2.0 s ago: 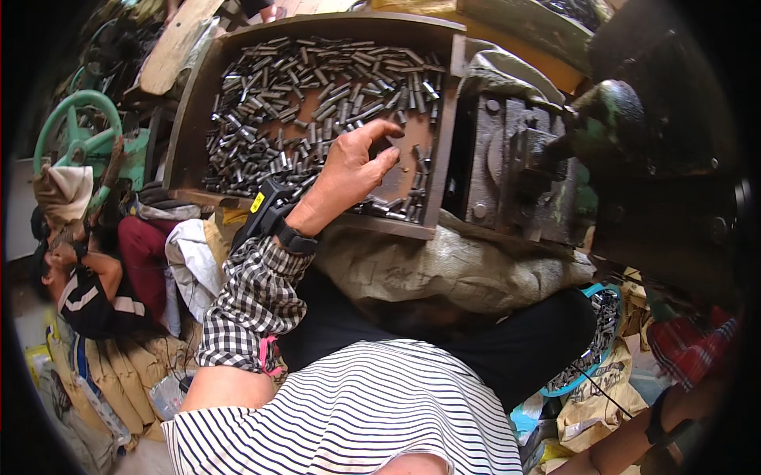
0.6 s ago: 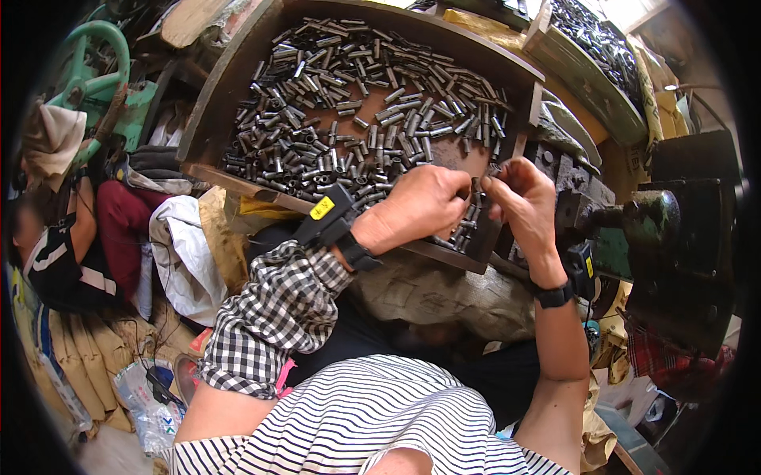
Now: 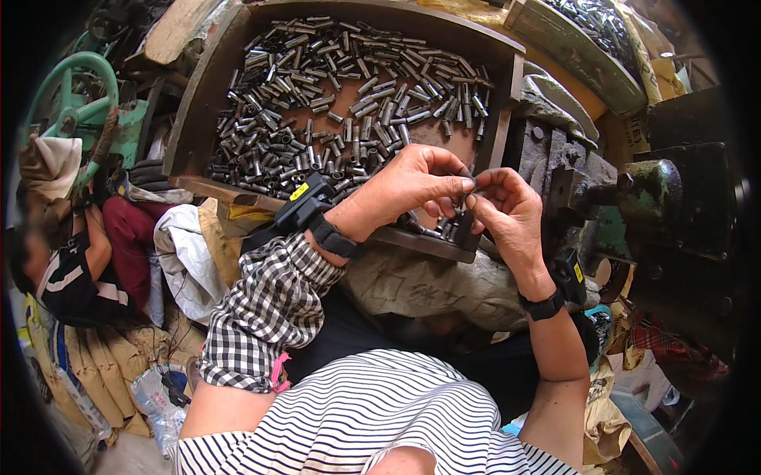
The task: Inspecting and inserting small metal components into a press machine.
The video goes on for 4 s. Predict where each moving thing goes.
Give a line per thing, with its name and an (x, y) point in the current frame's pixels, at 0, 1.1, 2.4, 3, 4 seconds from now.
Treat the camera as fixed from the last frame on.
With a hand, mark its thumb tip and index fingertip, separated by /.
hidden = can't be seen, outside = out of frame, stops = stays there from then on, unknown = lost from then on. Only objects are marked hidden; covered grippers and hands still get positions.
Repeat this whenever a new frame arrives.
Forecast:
small steel pin: (466, 184) (467, 180) (428, 164) hidden hidden
small steel pin: hidden hidden hidden (426, 179) (445, 168)
short steel sleeve: hidden hidden hidden (458, 128) (468, 193)
left hand: (470, 183)/(467, 182) (456, 169)/(467, 169) (422, 165)/(436, 149) (413, 183)/(411, 171) (447, 177)/(454, 175)
right hand: (473, 195)/(476, 190) (501, 188)/(501, 181) (470, 150)/(473, 141) (461, 142)/(469, 139) (482, 197)/(483, 191)

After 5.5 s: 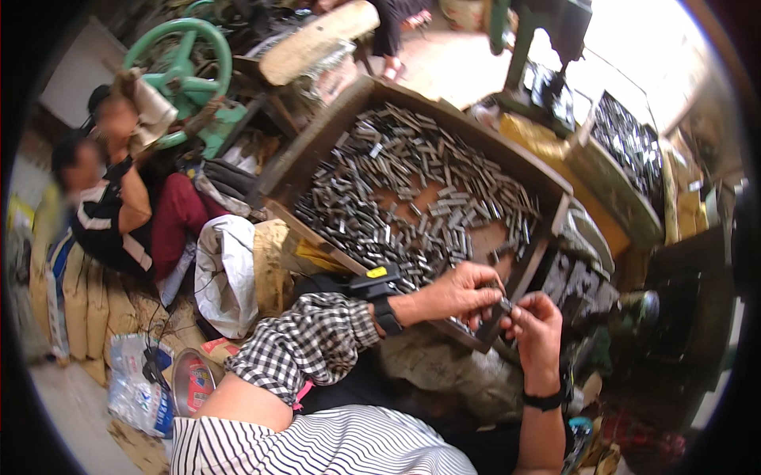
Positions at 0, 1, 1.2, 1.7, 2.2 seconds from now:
small steel pin: (497, 297) (495, 298) (470, 311) (491, 303) (471, 306)
short steel sleeve: (508, 306) (501, 305) (478, 318) (498, 310) (482, 311)
left hand: (500, 296)/(500, 300) (496, 288)/(493, 296) (499, 278)/(494, 294) (495, 294)/(492, 302) (469, 301)/(472, 297)
right hand: (517, 308)/(523, 305) (506, 310)/(500, 316) (486, 322)/(483, 328) (501, 313)/(495, 319) (538, 389)/(551, 375)

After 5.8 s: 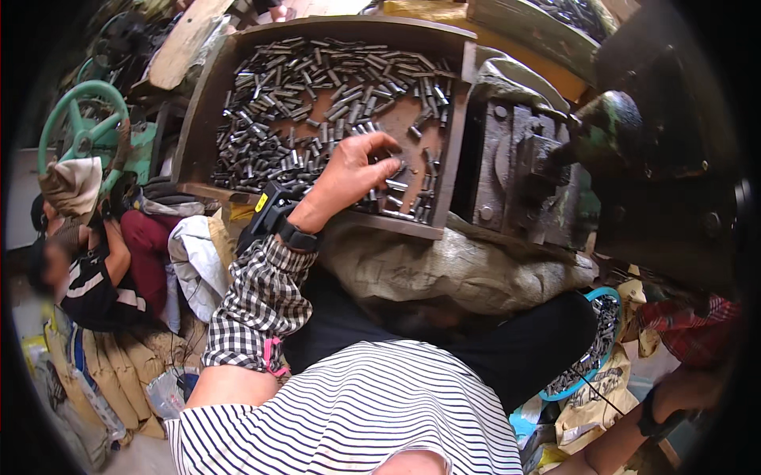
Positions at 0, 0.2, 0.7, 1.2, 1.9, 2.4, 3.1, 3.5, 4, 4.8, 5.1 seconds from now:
green press handwheel with red plaid cloth: (696, 330) (628, 275) stops
small steel pin: hidden (396, 184) (402, 167) (402, 165) (419, 173) (421, 174) (426, 204) (406, 210) hidden hidden hidden
short steel sleeve: hidden hidden hidden (424, 185) (435, 178) (438, 183) (436, 206) (415, 209) hidden hidden hidden
short steel sleeve: hidden hidden hidden hidden hidden hidden hidden hidden hidden (431, 174) (458, 173)
left hand: (398, 163)/(397, 152) (393, 184)/(394, 171) (385, 190)/(380, 180) (391, 173)/(385, 167) (413, 172)/(421, 169) (415, 174)/(423, 168) (419, 215)/(429, 193) (412, 224)/(417, 200) (374, 148)/(382, 137) (425, 194)/(426, 188) (406, 159)/(396, 147)
right hand: (705, 339)/(721, 331) (613, 351)/(637, 338) (415, 185)/(414, 182) (425, 193)/(432, 186) (447, 174)/(443, 181) (450, 176)/(444, 180) (445, 191)/(447, 194) (420, 200)/(428, 203) (433, 124)/(433, 119) (432, 184)/(434, 180) (466, 157)/(468, 164)

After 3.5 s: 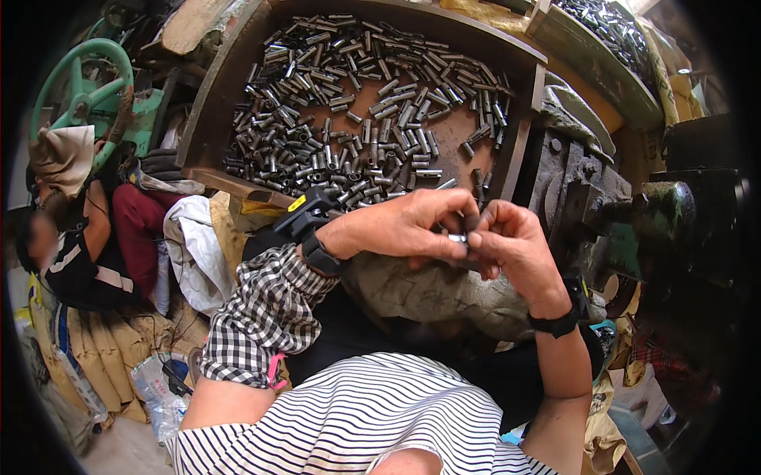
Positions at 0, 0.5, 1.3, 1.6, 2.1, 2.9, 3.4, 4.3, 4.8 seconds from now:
small steel pin: hidden hidden hidden hidden (446, 183) (481, 205) (482, 198) (481, 211) (465, 194)
short steel sleeve: hidden hidden (486, 203) (514, 208) (505, 202) (497, 202) (494, 204) (491, 211) (479, 199)
left hand: (461, 256)/(467, 229) (427, 162)/(434, 149) (476, 223)/(475, 215) (460, 180)/(450, 164) (441, 224)/(440, 209) (477, 202)/(481, 198) (477, 186)/(478, 190) (484, 219)/(482, 207) (460, 184)/(464, 182)
right hand: (475, 232)/(480, 235) (484, 143)/(486, 137) (486, 215)/(487, 210) (526, 193)/(525, 200) (502, 209)/(501, 188) (514, 201)/(510, 203) (511, 201)/(506, 205) (503, 213)/(502, 217) (534, 249)/(536, 236)

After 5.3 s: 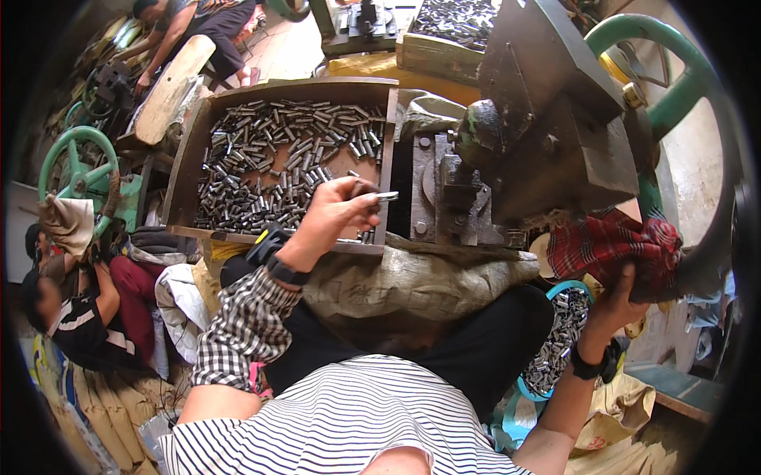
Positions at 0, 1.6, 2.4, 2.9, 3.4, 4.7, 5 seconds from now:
green press handwheel with red plaid cloth: (672, 160) (661, 280) (671, 290) (676, 295) (613, 254) stops
small steel pin: (376, 197) (438, 177) (446, 176) hidden hidden hidden hidden
short steel sleeve: (390, 195) (446, 178) (453, 175) hidden hidden hidden hidden
small steel pin: hidden hidden hidden hidden (339, 195) (364, 203) (366, 200)
left hand: (372, 195)/(375, 194) (440, 178)/(437, 172) (449, 174)/(450, 171) (401, 176)/(398, 160) (331, 212)/(328, 201) (357, 200)/(363, 198) (358, 195)/(366, 195)
right hand: (636, 268)/(654, 260) (684, 281)/(700, 259) unknown

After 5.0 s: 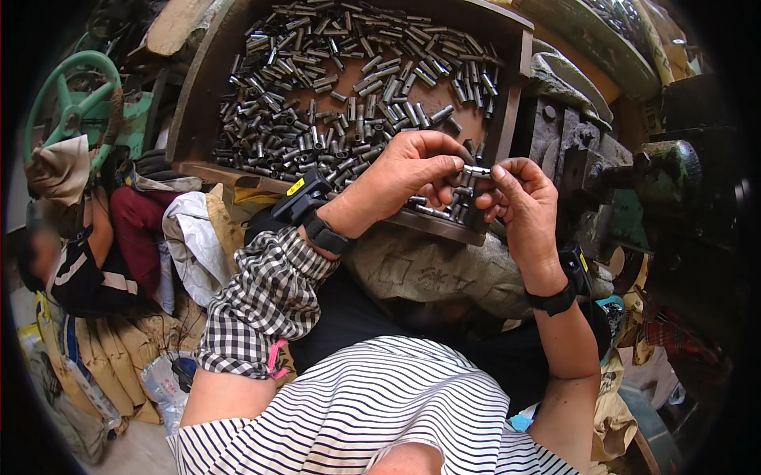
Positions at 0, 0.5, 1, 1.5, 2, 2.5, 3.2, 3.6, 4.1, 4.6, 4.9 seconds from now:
short steel sleeve: (483, 172) (480, 178) (460, 182) hidden hidden hidden hidden hidden hidden hidden hidden
short steel sleeve: hidden hidden hidden hidden (481, 183) (482, 182) (480, 172) (483, 190) (473, 171) (459, 198) (548, 165)
small steel pin: hidden hidden hidden hidden hidden (447, 157) (466, 166) (473, 190) (449, 166) (442, 197) (535, 162)
left hand: (461, 160)/(466, 161) (471, 173)/(470, 172) (460, 202)/(479, 160) (415, 172)/(418, 158) (429, 189)/(412, 176) (452, 167)/(458, 166) (461, 159)/(466, 163) (472, 186)/(469, 188) (442, 159)/(447, 156) (435, 193)/(436, 184) (533, 160)/(529, 156)
right hand: (500, 168)/(497, 169) (499, 174)/(496, 177) (467, 184)/(473, 186) (450, 124)/(447, 115) (481, 192)/(487, 177) (495, 173)/(494, 167) (501, 171)/(498, 170) (492, 182)/(491, 181) (489, 191)/(497, 177) (688, 354)/(697, 348) (685, 337)/(698, 329)

